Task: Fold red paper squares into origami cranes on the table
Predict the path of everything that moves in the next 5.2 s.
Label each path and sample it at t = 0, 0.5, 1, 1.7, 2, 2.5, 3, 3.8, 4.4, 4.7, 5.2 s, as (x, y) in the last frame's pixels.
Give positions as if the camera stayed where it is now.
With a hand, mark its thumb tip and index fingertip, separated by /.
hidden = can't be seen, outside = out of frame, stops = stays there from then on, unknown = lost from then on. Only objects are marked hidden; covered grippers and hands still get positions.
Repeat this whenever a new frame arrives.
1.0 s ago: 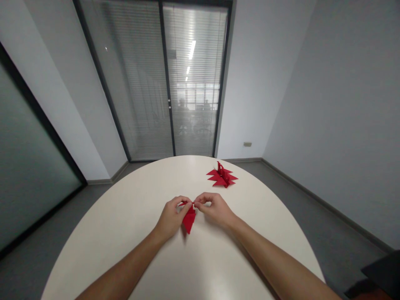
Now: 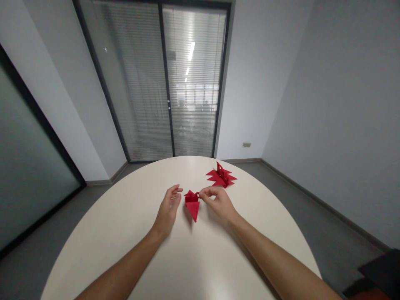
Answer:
red origami paper crane: (193, 204) (191, 200) (199, 192) (233, 188) (232, 193) (231, 194) (230, 191) (229, 187) stops
left hand: (181, 195)/(181, 188) (187, 200)/(187, 199) (189, 201)/(190, 200) (182, 209)/(185, 206) (182, 210)/(186, 206) (184, 209)/(187, 206) (183, 210)/(187, 206) (184, 211)/(186, 199) stops
right hand: (199, 193)/(198, 197) (201, 192)/(204, 194) (200, 197)/(202, 192) (232, 191)/(240, 183) (233, 195)/(240, 186) (234, 197)/(238, 198) (231, 192)/(238, 195) (212, 196)/(212, 183) (192, 218)/(195, 198) (194, 217)/(195, 199) (229, 190)/(235, 178)

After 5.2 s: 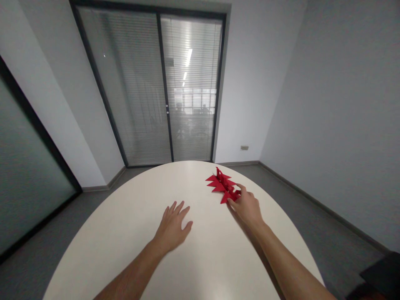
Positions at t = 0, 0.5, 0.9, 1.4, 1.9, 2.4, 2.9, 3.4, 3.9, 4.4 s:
red origami paper crane: (229, 195) (198, 210) (184, 206) (189, 203) (189, 206) (189, 207) (187, 208) (189, 214) (193, 219) (197, 216)
left hand: (189, 223)/(190, 208) (196, 220)/(196, 205) (190, 211)/(189, 201) (191, 207)/(188, 204) (189, 210)/(190, 207) (197, 214)/(195, 207) (194, 215)/(194, 209) (194, 220)/(192, 215) (193, 225)/(197, 225) (198, 225)/(198, 220)
right hand: (231, 198)/(237, 185) (204, 209)/(203, 211) (190, 204)/(189, 206) (190, 211)/(188, 200) (196, 205)/(192, 202) (198, 207)/(193, 205) (194, 212)/(193, 199) (193, 211)/(193, 209) (193, 210)/(194, 210) (199, 201)/(198, 197)

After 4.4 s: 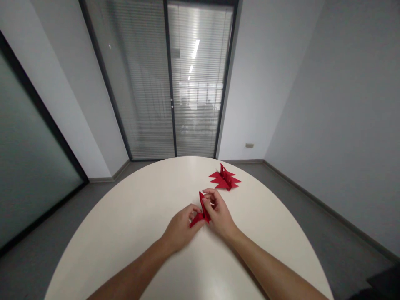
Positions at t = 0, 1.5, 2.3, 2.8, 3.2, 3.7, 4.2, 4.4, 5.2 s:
red origami paper crane: (202, 212) (194, 204) (193, 202) (189, 206) (198, 204) (195, 197) (193, 205) (198, 207) (198, 201)
left hand: (202, 221)/(202, 216) (194, 203)/(191, 203) (195, 202)/(193, 205) (187, 195)/(187, 198) (192, 201)/(192, 201) (189, 197)/(189, 195) (188, 201)/(191, 199) (190, 205)/(193, 203) (193, 206)/(195, 204)
right hand: (204, 197)/(203, 193) (197, 211)/(194, 203) (198, 208)/(197, 208) (197, 209)/(194, 210) (202, 196)/(199, 200) (208, 192)/(213, 191) (200, 198)/(198, 200) stops

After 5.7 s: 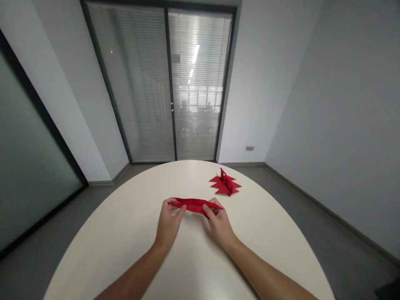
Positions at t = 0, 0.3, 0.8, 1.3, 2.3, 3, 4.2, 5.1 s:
red origami paper crane: (194, 206) (195, 212) (196, 213) (194, 215) (195, 216) (199, 210) (201, 207) (205, 213)
left hand: (184, 204)/(177, 198) (191, 214)/(191, 205) (196, 214)/(197, 215) (195, 210)/(193, 209) (193, 208)/(190, 210) (192, 212)/(193, 214) (188, 208)/(187, 208) (202, 226)/(200, 207)
right hand: (204, 203)/(207, 210) (200, 208)/(200, 210) (201, 207)/(204, 204) (197, 211)/(198, 208) (200, 211)/(198, 206) (206, 203)/(205, 206) (198, 214)/(200, 203) (206, 198)/(202, 205)

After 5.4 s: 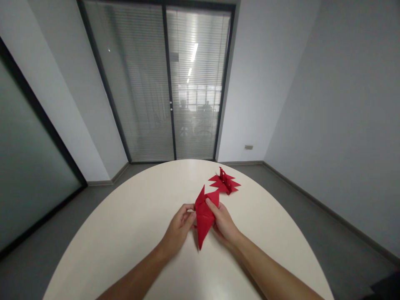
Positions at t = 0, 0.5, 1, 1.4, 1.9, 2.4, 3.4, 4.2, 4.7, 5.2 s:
red origami paper crane: (204, 214) (207, 212) (204, 208) (199, 207) (198, 206) (199, 204) (200, 199) (197, 204) stops
left hand: (197, 212)/(199, 207) (203, 219)/(202, 217) (193, 209)/(193, 211) (195, 212)/(192, 206) (189, 206)/(192, 202) (188, 207)/(191, 196) (193, 212)/(198, 199) (182, 204)/(189, 199) (190, 212)/(196, 204) (177, 202)/(183, 200)
right hand: (207, 199)/(201, 204) (210, 197)/(206, 201) (213, 197)/(206, 197) (206, 208)/(201, 197) (208, 200)/(207, 198) (210, 200)/(207, 199) (209, 204)/(203, 199) (202, 216)/(200, 215) (206, 212)/(207, 211) (212, 203)/(213, 206)

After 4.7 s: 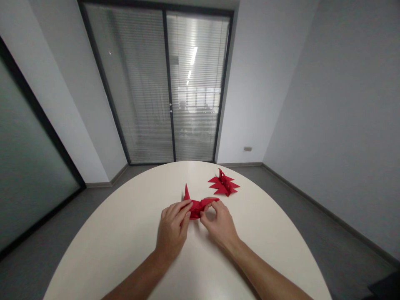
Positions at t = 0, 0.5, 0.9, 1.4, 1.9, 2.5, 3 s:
red origami paper crane: (196, 207) (195, 208) (199, 210) (199, 216) (178, 206) (192, 213) (188, 232)
left hand: (188, 213)/(194, 205) (176, 203)/(182, 202) (180, 207)/(185, 197) (181, 203)/(182, 206) (169, 199)/(170, 195) (184, 212)/(182, 197) (175, 210)/(176, 216)
right hand: (204, 214)/(205, 212) (210, 205)/(210, 207) (216, 200)/(216, 198) (216, 197)/(216, 189) (205, 203)/(212, 196) (210, 202)/(207, 198) (210, 206)/(207, 198)

